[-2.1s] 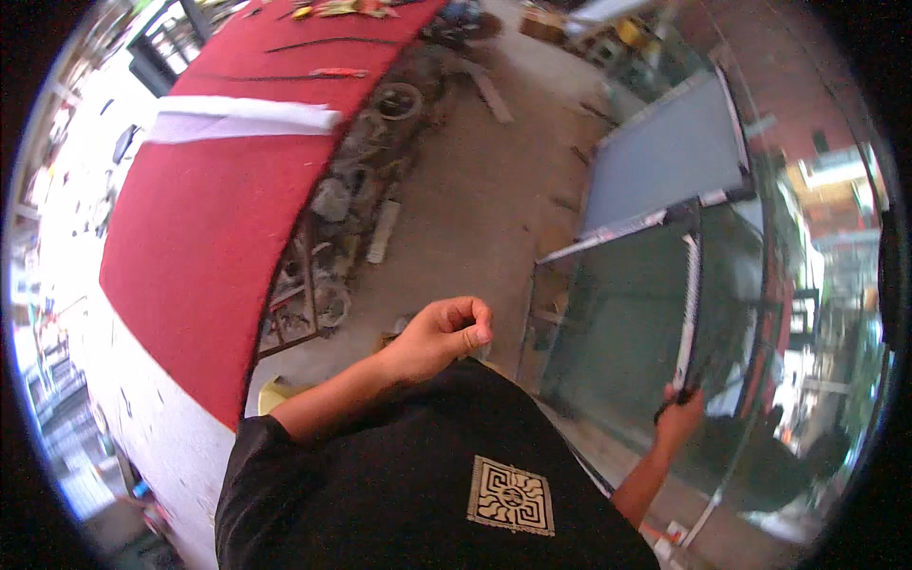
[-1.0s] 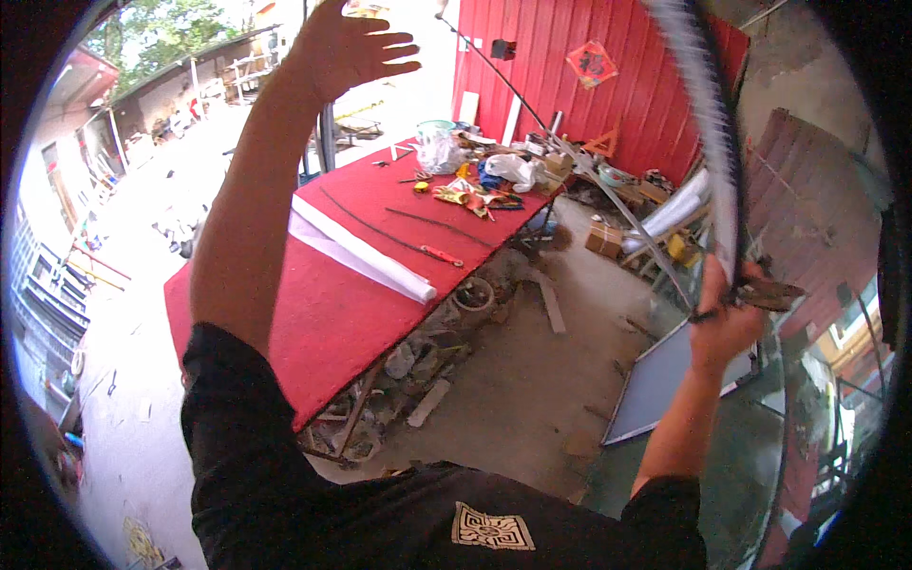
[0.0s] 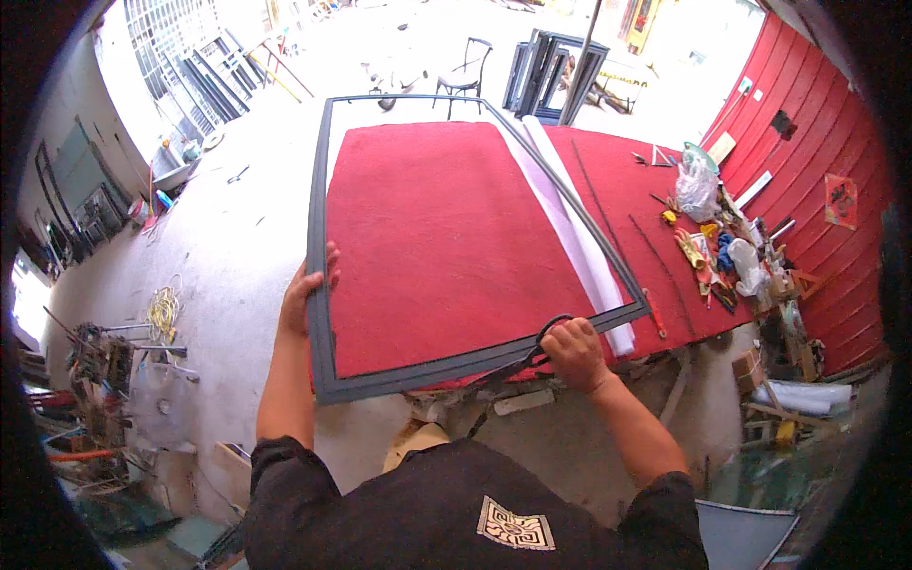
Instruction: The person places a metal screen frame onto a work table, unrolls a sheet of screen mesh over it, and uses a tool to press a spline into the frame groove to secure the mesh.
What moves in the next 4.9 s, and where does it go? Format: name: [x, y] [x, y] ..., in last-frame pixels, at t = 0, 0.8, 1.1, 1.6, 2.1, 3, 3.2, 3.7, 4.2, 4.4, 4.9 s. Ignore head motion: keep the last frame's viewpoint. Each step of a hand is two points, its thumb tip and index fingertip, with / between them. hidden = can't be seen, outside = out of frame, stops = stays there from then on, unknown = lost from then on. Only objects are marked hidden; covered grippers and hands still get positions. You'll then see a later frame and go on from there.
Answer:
dark gray metal screen frame: [449, 228] [427, 256] [430, 253] [424, 254] [420, 252] [428, 252] [427, 275] [426, 278] [422, 287] [415, 289] [422, 278]
black-handled scissors: [520, 363] [452, 383] [441, 379] [440, 383] [451, 381] [450, 375] [439, 370] [547, 328] [556, 328] [551, 327] [565, 332]
left hand: [322, 275]/[328, 245] [323, 327]/[324, 310] [327, 313]/[322, 296] [331, 361]/[306, 342] [324, 356]/[302, 340] [333, 353]/[313, 336] [318, 343]/[304, 329] [319, 374]/[305, 371] [304, 366]/[288, 364] [304, 365]/[290, 364] [317, 337]/[299, 336]
right hand: [550, 348]/[549, 345] [464, 385]/[460, 379] [460, 380]/[456, 375] [458, 384]/[454, 372] [472, 388]/[468, 369] [472, 381]/[468, 363] [457, 378]/[456, 361] [545, 338]/[554, 330] [555, 344]/[563, 339] [551, 343]/[560, 338] [559, 344]/[569, 341]

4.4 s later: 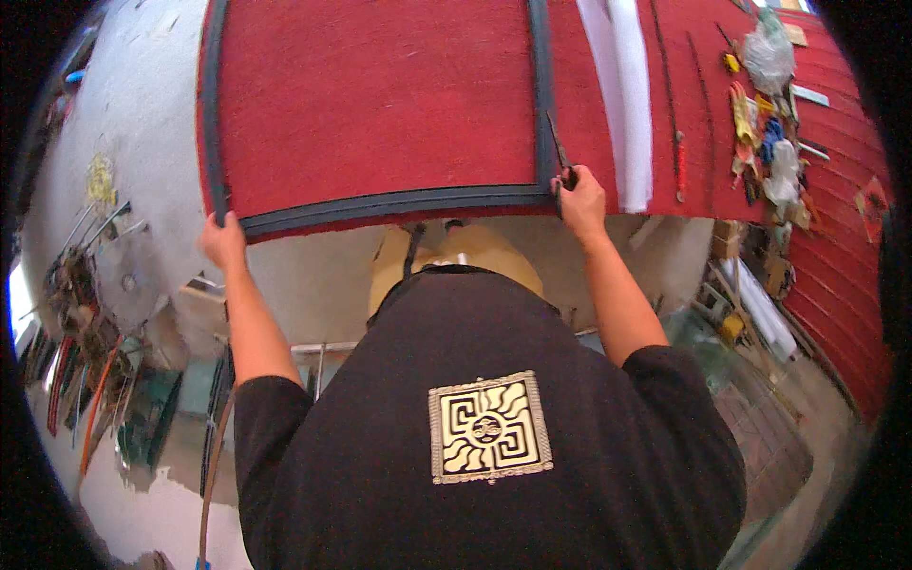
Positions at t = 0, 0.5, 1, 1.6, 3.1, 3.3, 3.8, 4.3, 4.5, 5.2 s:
dark gray metal screen frame: [378, 60] [382, 46] [374, 17] stops
black-handled scissors: [561, 157] [578, 167] [594, 153] [679, 162] [668, 144] [667, 149] [666, 146] [669, 153] stops
left hand: [232, 210]/[217, 213] [238, 174]/[218, 179] [230, 178]/[206, 177] [341, 104]/[313, 91] unknown
right hand: [556, 180]/[569, 174] [566, 182]/[580, 180] [582, 171]/[599, 171] [670, 175]/[681, 177] [668, 151]/[679, 155] stops

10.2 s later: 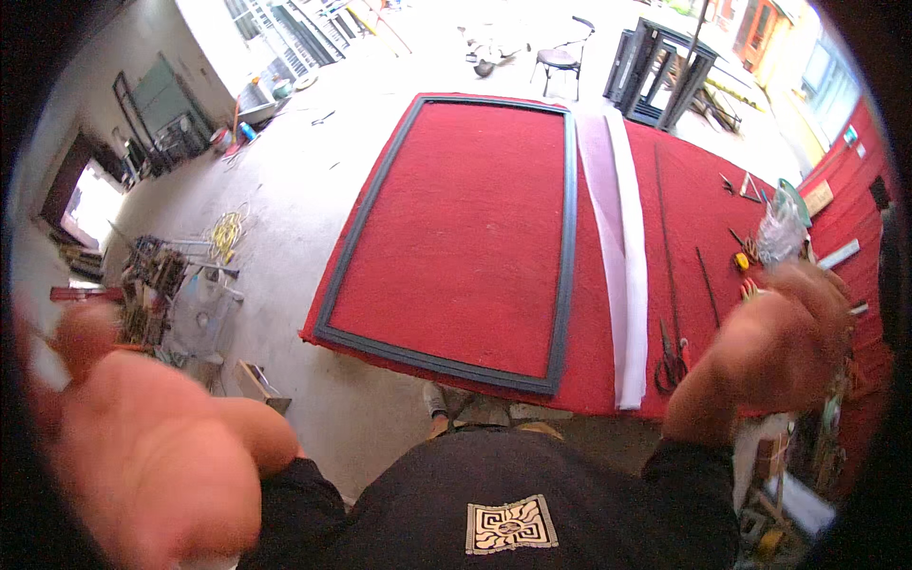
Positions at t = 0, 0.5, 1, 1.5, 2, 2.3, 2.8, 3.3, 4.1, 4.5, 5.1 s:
roll of white screen mesh: [627, 254] [627, 254] [627, 254] [629, 268] [624, 243] [621, 238] [599, 208] [533, 202] [331, 114] [366, 142] [390, 205]
left hand: [162, 468]/[112, 368] [436, 393]/[439, 379] [465, 416]/[468, 399] [477, 416]/[481, 399] [490, 403]/[495, 387] [537, 322]/[539, 319] [583, 231]/[606, 251] [531, 124]/[555, 130] [296, 30]/[307, 24] [345, 62]/[350, 55] [378, 144]/[390, 149]
right hand: [775, 304]/[773, 278] [634, 352]/[650, 344] [610, 351]/[615, 357] [581, 377]/[589, 370] [624, 350]/[647, 330] [632, 323]/[643, 303] [587, 259]/[601, 237] [493, 271]/[507, 237] [329, 166]/[335, 132] [350, 185]/[360, 157] [370, 224]/[381, 203]

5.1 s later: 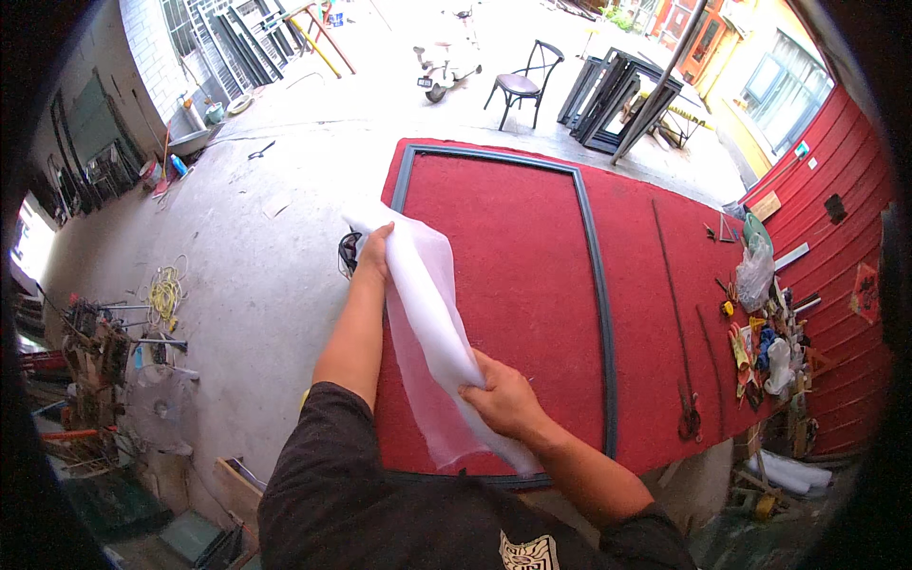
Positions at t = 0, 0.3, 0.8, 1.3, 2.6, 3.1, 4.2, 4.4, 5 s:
roll of white screen mesh: [428, 313] [426, 272] [448, 288] [458, 301] [441, 317] [438, 333] [434, 366] [438, 366] [456, 327]
left hand: [389, 218]/[399, 221] [399, 156]/[406, 163] [407, 290]/[400, 283] [383, 310]/[383, 306] [369, 350]/[367, 347] [375, 418]/[373, 410] [353, 448]/[349, 444] stops
right hand: [462, 385]/[460, 346] [464, 357]/[466, 318] [459, 395]/[462, 379] [468, 408]/[473, 392] [451, 420]/[455, 403] [449, 420]/[452, 406] [453, 425]/[462, 410] [455, 427]/[487, 395] [493, 431]/[519, 406]

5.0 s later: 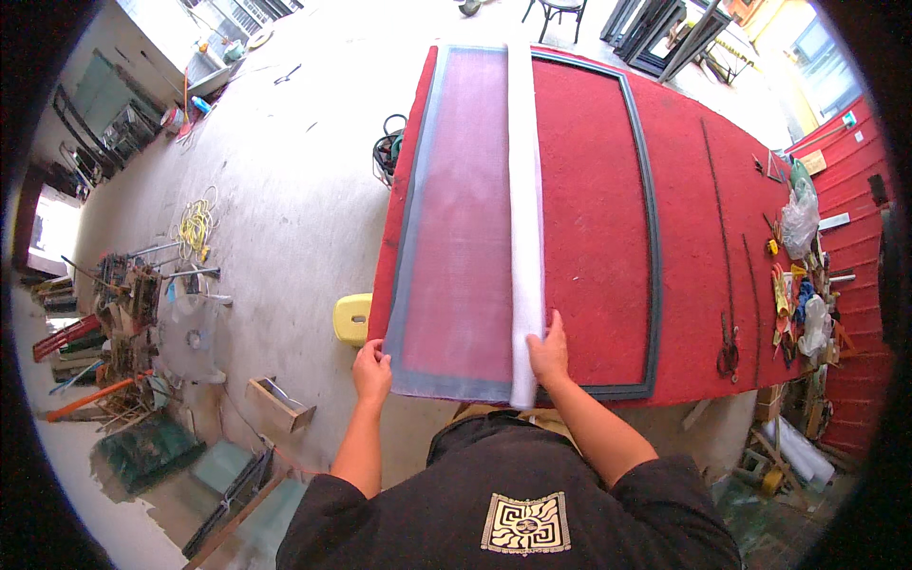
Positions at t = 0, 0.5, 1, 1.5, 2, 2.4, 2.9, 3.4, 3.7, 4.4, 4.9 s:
roll of white screen mesh: [496, 221] [501, 217] [513, 224] [505, 284] [507, 284] [503, 278] [510, 224] [515, 223] [519, 222] [538, 223] [549, 227]
right hand: [531, 337]/[560, 312] [531, 356]/[561, 324] [568, 358]/[580, 334] [560, 351]/[577, 326] [561, 357]/[588, 337] [565, 356]/[593, 333] [573, 349]/[591, 341] [600, 345]/[614, 337] [588, 347]/[613, 332] [624, 346]/[643, 331] [665, 341]/[676, 338]

